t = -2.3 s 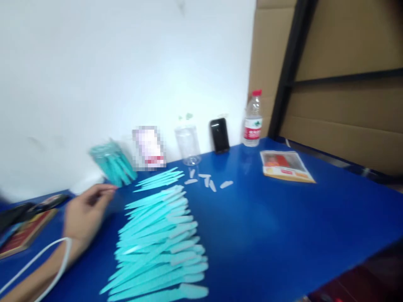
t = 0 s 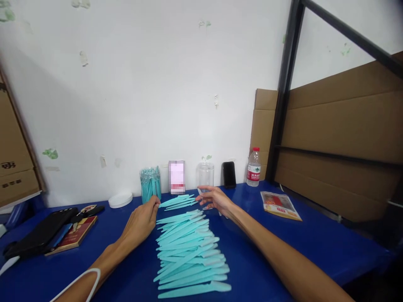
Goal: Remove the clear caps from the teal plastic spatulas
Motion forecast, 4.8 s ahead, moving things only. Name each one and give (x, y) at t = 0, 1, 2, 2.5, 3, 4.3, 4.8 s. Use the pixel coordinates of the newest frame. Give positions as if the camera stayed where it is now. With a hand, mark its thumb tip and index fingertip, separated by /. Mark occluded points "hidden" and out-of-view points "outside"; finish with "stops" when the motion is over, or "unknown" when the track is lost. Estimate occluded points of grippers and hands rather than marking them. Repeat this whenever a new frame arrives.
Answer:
clear plastic cap: (200, 193) (195, 193) (195, 212) hidden hidden hidden hidden
clear plastic cap: (207, 208) (207, 208) (207, 208) (207, 208) (208, 207) (197, 199) (191, 198)
teal plastic spatula: (173, 202) (177, 202) (180, 217) (183, 216) hidden hidden hidden
teal plastic spatula: hidden hidden hidden hidden (173, 212) (176, 205) (175, 203)
left hand: (158, 203)/(160, 207) (160, 206)/(163, 209) (161, 212)/(165, 216) (166, 214)/(173, 213) (163, 215)/(163, 219) (162, 207)/(161, 213) (161, 205)/(160, 212)
right hand: (201, 195)/(200, 190) (198, 194)/(197, 193) (195, 206)/(195, 210) (214, 201)/(213, 201) (211, 209)/(209, 208) (198, 197)/(200, 197) (195, 198)/(194, 195)

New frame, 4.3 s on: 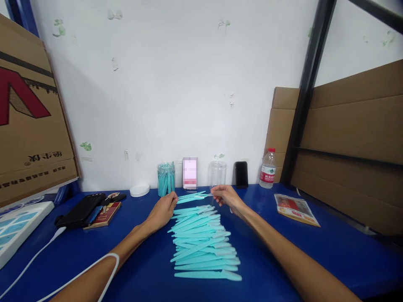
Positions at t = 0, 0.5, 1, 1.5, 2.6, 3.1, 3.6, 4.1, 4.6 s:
clear plastic cap: (209, 195) (203, 193) (212, 186) (206, 189) hidden hidden hidden hidden hidden
teal plastic spatula: (190, 199) (189, 197) (191, 196) (189, 196) (192, 209) hidden hidden hidden hidden
left hand: (177, 199)/(176, 204) (176, 198)/(175, 203) (177, 197)/(177, 202) (176, 196)/(176, 202) (179, 197)/(181, 199) (181, 201)/(184, 200) (180, 201)/(184, 203) (183, 201)/(186, 198) (188, 197)/(191, 200)
right hand: (211, 193)/(212, 193) (208, 193)/(207, 191) (215, 185)/(216, 184) (211, 189)/(211, 188) (216, 189)/(213, 192) (233, 197)/(235, 199) (233, 206)/(232, 206) (233, 205)/(230, 206) (233, 204)/(229, 206)

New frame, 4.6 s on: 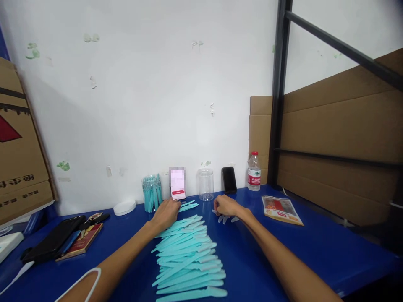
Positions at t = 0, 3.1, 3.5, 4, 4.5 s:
clear plastic cap: (215, 211) hidden (191, 203) stops
teal plastic spatula: (183, 207) (166, 210) (176, 210) stops
left hand: (175, 210)/(179, 213) (158, 216)/(165, 212) (165, 216)/(171, 215) (166, 217)/(168, 223) (167, 218)/(167, 223)

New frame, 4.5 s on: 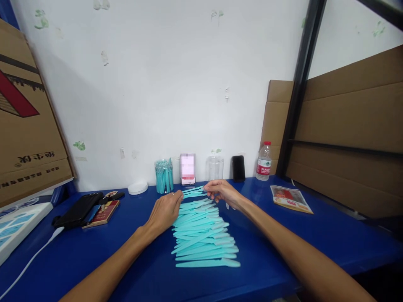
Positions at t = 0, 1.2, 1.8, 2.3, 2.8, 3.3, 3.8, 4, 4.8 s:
clear plastic cap: (203, 188) (200, 194) (205, 195) (202, 203) hidden hidden hidden hidden hidden
clear plastic cap: (244, 205) (244, 205) (244, 205) (244, 205) (244, 205) (242, 204) (235, 198) stops
teal plastic spatula: (190, 191) (190, 198) (191, 197) (187, 205) (192, 204) hidden hidden hidden hidden
teal plastic spatula: hidden hidden hidden hidden (193, 195) (193, 195) (193, 195) (193, 190) (182, 181)
teal plastic spatula: hidden hidden hidden hidden (190, 190) (190, 190) (194, 188) (194, 189) (184, 178)
teal plastic spatula: hidden hidden hidden hidden (193, 192) (193, 192) (196, 191) (194, 190) (183, 184)
left hand: (181, 197)/(181, 203) (184, 200)/(185, 206) (178, 192)/(180, 196) (173, 198)/(174, 203) (175, 198)/(177, 203) (176, 196)/(178, 198) (191, 194)/(191, 188) (193, 193)/(192, 188) (179, 182)/(178, 187)
right hand: (205, 189)/(205, 191) (198, 196)/(200, 198) (204, 196)/(205, 198) (205, 204)/(202, 205) (226, 191)/(228, 193) (248, 207)/(246, 204) (240, 201)/(241, 202) (240, 200)/(241, 202) (238, 198)/(237, 200)

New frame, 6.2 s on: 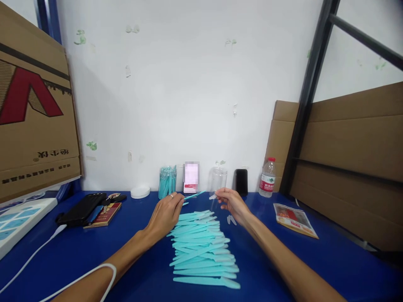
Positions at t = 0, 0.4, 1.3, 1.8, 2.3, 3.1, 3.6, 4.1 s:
clear plastic cap: (213, 196) (211, 195) (206, 200) (205, 205) (207, 214) hidden hidden hidden
clear plastic cap: (229, 219) (229, 219) (229, 219) (229, 219) (229, 219) (229, 219) (223, 212) (216, 201)
teal plastic spatula: (190, 197) (191, 201) (192, 202) (192, 207) (190, 215) (190, 215) hidden hidden
teal plastic spatula: hidden hidden hidden hidden (175, 206) (174, 207) (173, 205) (181, 200)
teal plastic spatula: hidden hidden hidden hidden (177, 207) (175, 208) (174, 206) (185, 204)
left hand: (182, 201)/(185, 203) (184, 204)/(187, 202) (185, 206)/(188, 204) (187, 209)/(191, 208) (172, 202)/(173, 204) (168, 208)/(168, 210) (166, 208)/(169, 209) (179, 203)/(179, 206)
right hand: (216, 194)/(218, 195) (215, 196)/(215, 195) (211, 200)/(210, 200) (209, 205)/(208, 205) (216, 218)/(214, 218) (229, 220)/(238, 221) (225, 217)/(226, 215) (215, 201)/(215, 201)

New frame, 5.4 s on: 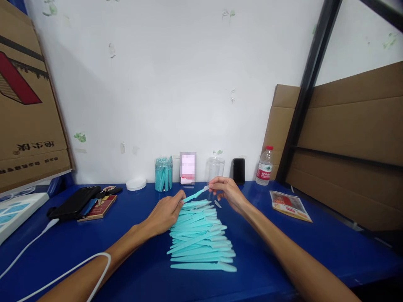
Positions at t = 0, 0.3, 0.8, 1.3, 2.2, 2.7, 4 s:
clear plastic cap: (206, 188) (203, 191) (200, 187) (195, 187) (196, 186) (203, 190) hidden
clear plastic cap: (218, 204) (218, 204) (218, 204) (218, 199) (204, 193) (200, 197) hidden
left hand: (183, 201)/(184, 205) (184, 201)/(184, 205) (182, 198)/(184, 201) (179, 198)/(182, 200) (180, 197)/(182, 200) (184, 202)/(187, 204) (187, 213)/(189, 201)
right hand: (211, 187)/(210, 186) (208, 189)/(206, 188) (209, 186)/(208, 191) (218, 201)/(219, 199) (208, 193)/(206, 191) (203, 200)/(204, 196) (225, 201)/(223, 199)

